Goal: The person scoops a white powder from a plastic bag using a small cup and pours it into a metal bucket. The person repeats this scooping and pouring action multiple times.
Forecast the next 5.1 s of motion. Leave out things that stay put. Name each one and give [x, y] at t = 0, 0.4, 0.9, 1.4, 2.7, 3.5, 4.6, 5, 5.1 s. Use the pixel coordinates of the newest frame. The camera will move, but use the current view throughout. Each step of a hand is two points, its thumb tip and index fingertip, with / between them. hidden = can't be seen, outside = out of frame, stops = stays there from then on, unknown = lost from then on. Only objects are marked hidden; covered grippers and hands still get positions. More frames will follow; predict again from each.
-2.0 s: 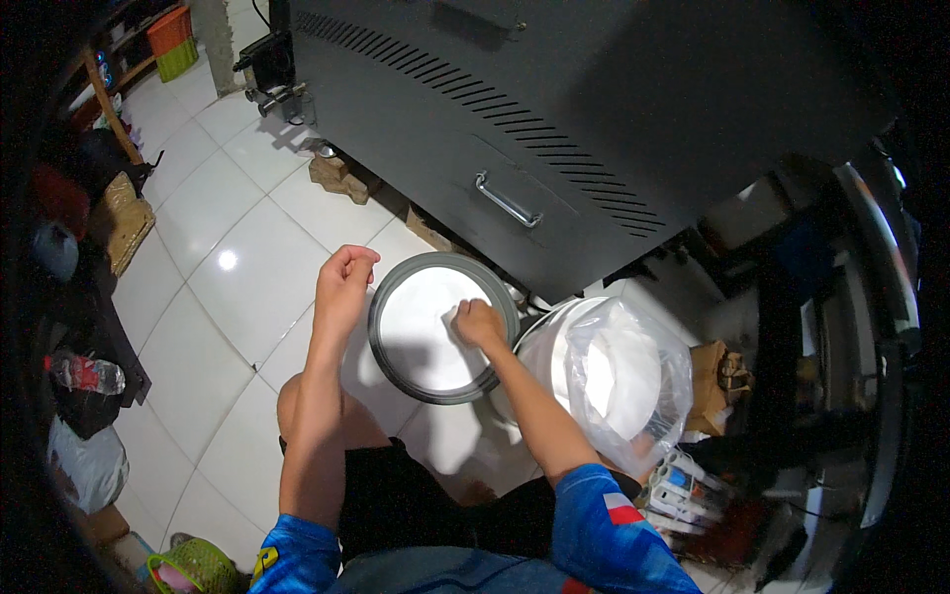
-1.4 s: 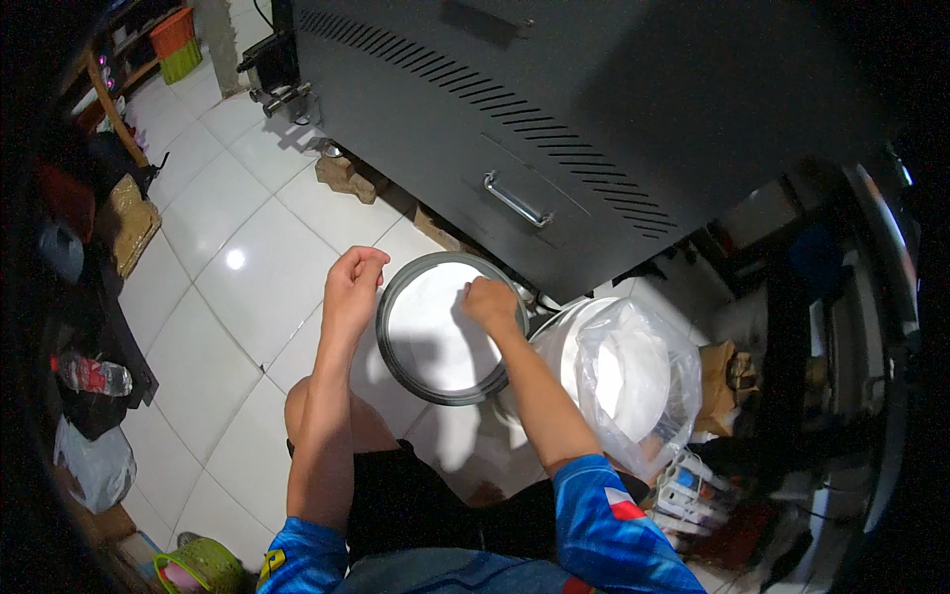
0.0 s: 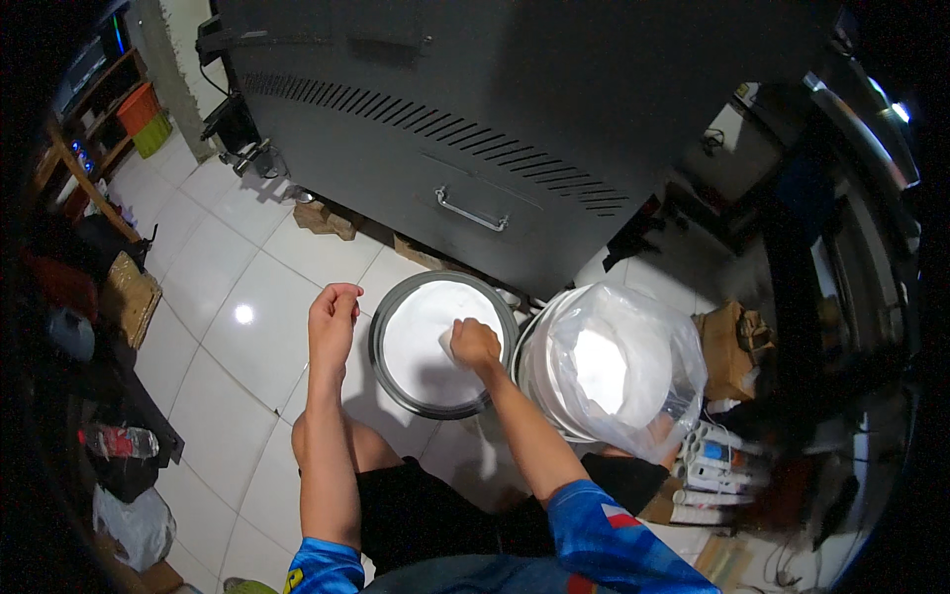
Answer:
small beige cup: [450, 343] [457, 340] [614, 357] [585, 371] [606, 346] [631, 328] [500, 318] [445, 357] [442, 359]
left hand: [351, 291]/[362, 296] [353, 288]/[364, 292] [358, 293]/[367, 299] [347, 300]/[353, 308] [359, 297]/[363, 303] [370, 296]/[374, 301] [335, 282]/[345, 281] [317, 286]/[329, 284] [317, 287]/[327, 284]
right hand: [457, 323]/[463, 334] [488, 346]/[486, 350] [620, 360]/[623, 365] [586, 384]/[593, 382] [638, 346]/[648, 362] [671, 324]/[679, 352] [550, 307]/[565, 340] [453, 340]/[457, 358] [443, 332]/[450, 348]

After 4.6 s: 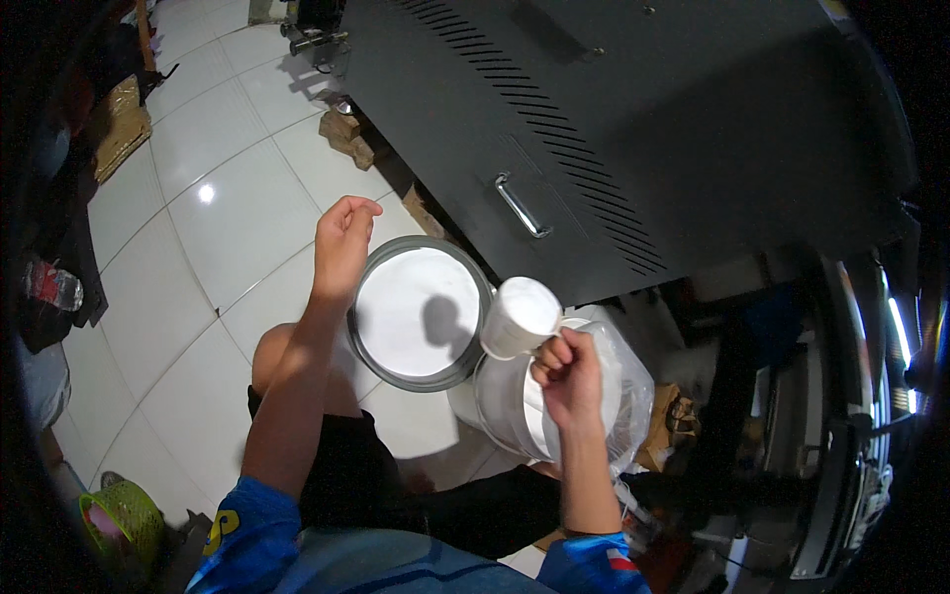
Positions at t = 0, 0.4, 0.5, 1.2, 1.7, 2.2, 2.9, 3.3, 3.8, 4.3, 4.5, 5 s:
small beige cup: [520, 318] [425, 327] [416, 326] [426, 303] [382, 309] [410, 343] [429, 351] [453, 337] [612, 389] [563, 391] [540, 379] [530, 372]
left hand: [370, 209]/[379, 213] [350, 204]/[362, 208] [350, 206]/[361, 207] [338, 203]/[350, 207] [329, 205]/[343, 207] [339, 201]/[352, 206] [355, 205]/[367, 209] [358, 205]/[370, 209] [375, 209]/[384, 216] [364, 209]/[374, 214] [350, 210]/[358, 215] [326, 211]/[333, 215]
right hand: [569, 327]/[571, 361] [441, 314]/[435, 333] [429, 302]/[426, 319] [439, 275]/[437, 291] [396, 289]/[395, 300] [422, 319]/[423, 329] [439, 350]/[438, 362] [472, 365]/[459, 378] [654, 416]/[630, 431] [574, 390]/[570, 395] [548, 380]/[549, 381] [510, 355]/[507, 360]

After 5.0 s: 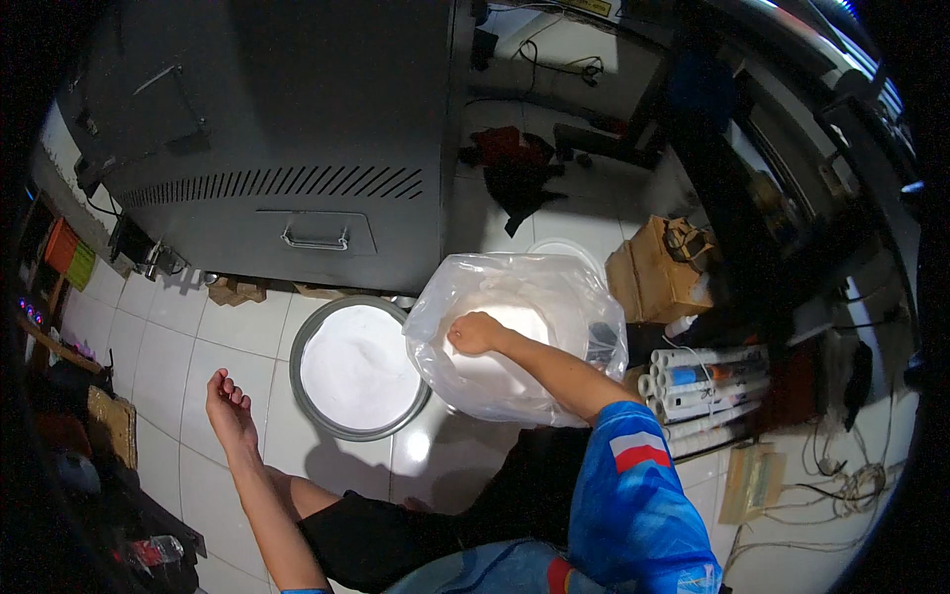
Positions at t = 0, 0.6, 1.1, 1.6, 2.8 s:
small beige cup: [489, 335] [474, 336] [486, 335] [502, 335] [528, 309]
left hand: [215, 374]/[222, 372] [220, 368]/[228, 366] [221, 363]/[230, 361] [228, 356]/[239, 355] [232, 355]/[243, 351]
right hand: [455, 338]/[462, 341] [482, 350]/[490, 350] [478, 366]/[486, 375] [536, 323]/[548, 341] [578, 299]/[583, 319]

